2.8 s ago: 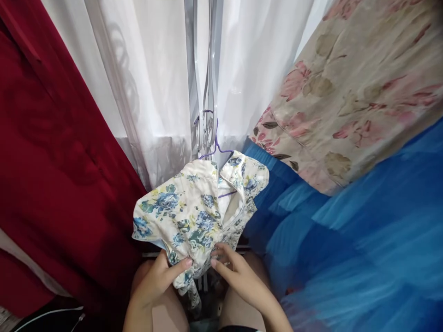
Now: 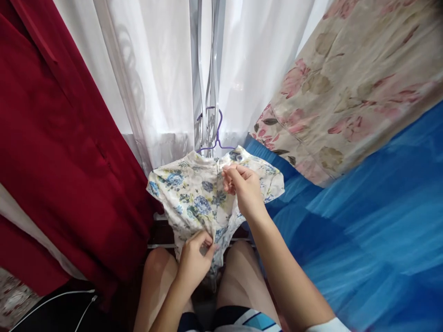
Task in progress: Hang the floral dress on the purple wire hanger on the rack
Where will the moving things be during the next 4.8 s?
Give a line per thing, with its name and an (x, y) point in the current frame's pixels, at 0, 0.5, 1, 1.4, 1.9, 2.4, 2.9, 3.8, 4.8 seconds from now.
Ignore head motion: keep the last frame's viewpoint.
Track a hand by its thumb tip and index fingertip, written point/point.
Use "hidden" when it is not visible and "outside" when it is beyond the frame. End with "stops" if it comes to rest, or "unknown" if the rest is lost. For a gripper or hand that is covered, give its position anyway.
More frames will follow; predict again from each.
white dress with blue floral print: (210, 201) (210, 204) (210, 202) (216, 210) (217, 206) (224, 219) (217, 242) (224, 233) (206, 220)
left hand: (213, 247)/(211, 252) (215, 256)/(216, 260) (214, 248)/(217, 250) (217, 176)/(220, 175) (167, 152)/(169, 156) (172, 197)/(172, 203) (219, 216)/(222, 218) (180, 237)/(180, 243) (144, 186)/(148, 186)
right hand: (225, 166)/(225, 178) (214, 169)/(217, 174) (220, 175)/(221, 173) (224, 181)/(220, 175) (221, 185)/(228, 174) (244, 213)/(252, 194) (214, 250)/(211, 239) (245, 180)/(246, 181) (232, 186)/(241, 195)

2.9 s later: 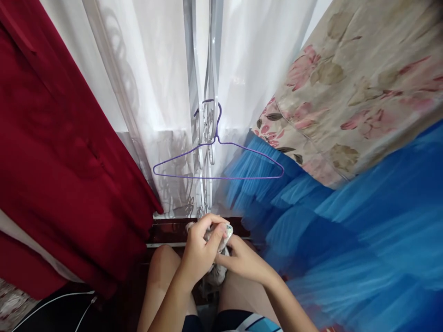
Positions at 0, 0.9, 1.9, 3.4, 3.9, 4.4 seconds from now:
white dress with blue floral print: (218, 251) (225, 242) (206, 226) (225, 222) (235, 221) (218, 221)
left hand: (220, 223)/(223, 224) (177, 246)/(178, 250) (137, 190)/(142, 189) (173, 165)/(173, 170) (167, 168)/(168, 175) (143, 187)/(148, 184)
right hand: (214, 259)/(212, 246) (249, 182)/(250, 183) (234, 189)/(243, 198) (295, 179)/(283, 180) unknown

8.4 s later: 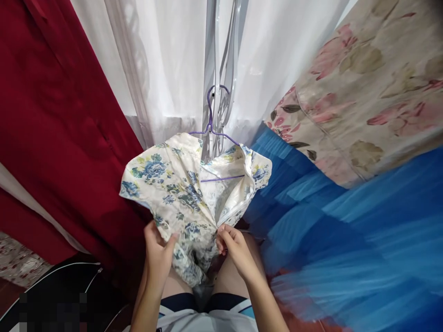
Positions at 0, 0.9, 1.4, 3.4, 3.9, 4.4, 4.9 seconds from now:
white dress with blue floral print: (190, 203) (206, 194) (203, 200) (257, 247) (213, 215) (215, 192) (216, 203)
left hand: (173, 233)/(156, 219) (219, 245)/(217, 254) (198, 224)/(200, 215) (226, 269)/(227, 264) (159, 208)/(167, 206) (157, 137)/(164, 135) (172, 140)/(176, 133)
right hand: (217, 227)/(221, 242) (220, 175)/(217, 179) (219, 165)/(216, 170) (285, 218)/(288, 217) (237, 153)/(233, 154) (241, 151)/(235, 154) (270, 172)/(249, 178)

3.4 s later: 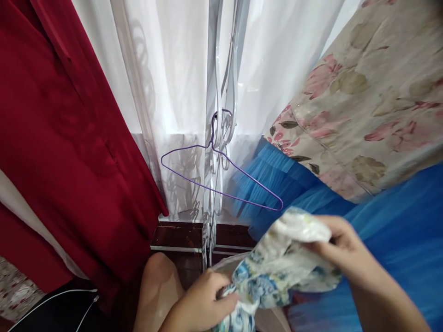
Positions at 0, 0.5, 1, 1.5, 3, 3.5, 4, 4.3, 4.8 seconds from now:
white dress with blue floral print: (270, 272) (221, 237) (221, 211) (223, 222) (189, 253) (207, 225) (221, 219) (215, 221) (236, 215)
purple wire hanger: (211, 149) (211, 149) (212, 150) (212, 148) (229, 179) (235, 143) (234, 153) stops
left hand: (238, 300)/(239, 293) (165, 229)/(172, 227) (163, 156)/(169, 154) (177, 159)/(180, 151) (252, 198)/(244, 179) (158, 237)/(170, 220) (183, 244)/(185, 234) (185, 251)/(181, 240) (223, 261)/(226, 258)
right hand: (296, 239)/(299, 238) (242, 171)/(237, 172) (246, 170)/(239, 172) (275, 189)/(255, 195) (266, 229)/(266, 190) (279, 200)/(277, 156) (244, 254)/(242, 237) (212, 248)/(211, 261) (222, 255)/(220, 271)

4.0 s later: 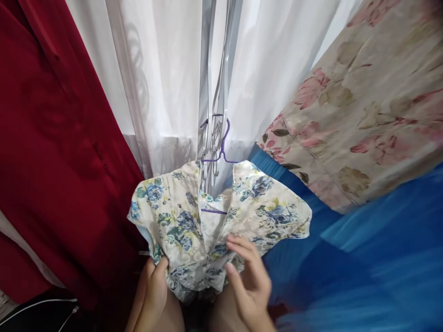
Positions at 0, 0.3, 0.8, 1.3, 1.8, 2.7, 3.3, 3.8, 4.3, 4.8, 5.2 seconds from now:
white dress with blue floral print: (211, 226) (205, 228) (225, 223) (210, 222) (213, 241) (241, 249) (197, 306) (218, 301) (226, 290) (196, 238) (209, 239)
left hand: (170, 252)/(173, 242) (171, 260)/(168, 248) (211, 271)/(214, 268) (212, 282)/(211, 295) (220, 193)/(227, 192) (204, 224)/(206, 229) (211, 234)/(213, 246) (208, 251)/(218, 240) (166, 272)/(154, 273) (166, 187)/(157, 190) (184, 178)/(178, 178)
right hand: (230, 265)/(229, 248) (199, 258)/(197, 272) (209, 266)/(206, 282) (223, 179)/(217, 189) (229, 192)/(223, 206) (287, 231)/(281, 238) (230, 242)/(224, 245) (247, 283)/(226, 282) (270, 287)/(260, 272) (244, 209)/(230, 191) (266, 207)/(274, 176)

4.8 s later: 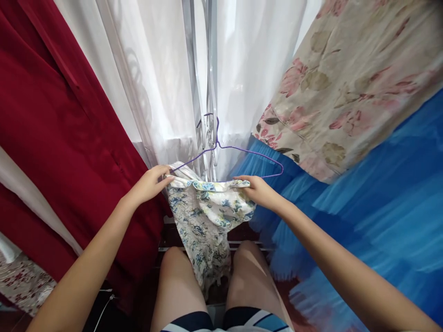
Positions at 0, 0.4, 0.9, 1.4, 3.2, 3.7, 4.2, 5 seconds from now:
white dress with blue floral print: (204, 217) (214, 216) (230, 216) (219, 215) hidden hidden (190, 219) (208, 207)
purple wire hanger: (217, 148) (218, 149) (215, 152) (213, 153) hidden hidden (203, 152) (203, 152)
left hand: (175, 179)/(168, 182) (188, 170)/(184, 170) (177, 169)/(179, 170) (167, 166)/(173, 162) unknown
right hand: (242, 190)/(230, 177) (259, 185)/(264, 159) (273, 177)/(268, 188) (274, 169)/(252, 176) (234, 256)/(222, 267) (225, 248)/(218, 250) (208, 234)/(210, 243) (208, 252)/(217, 266)

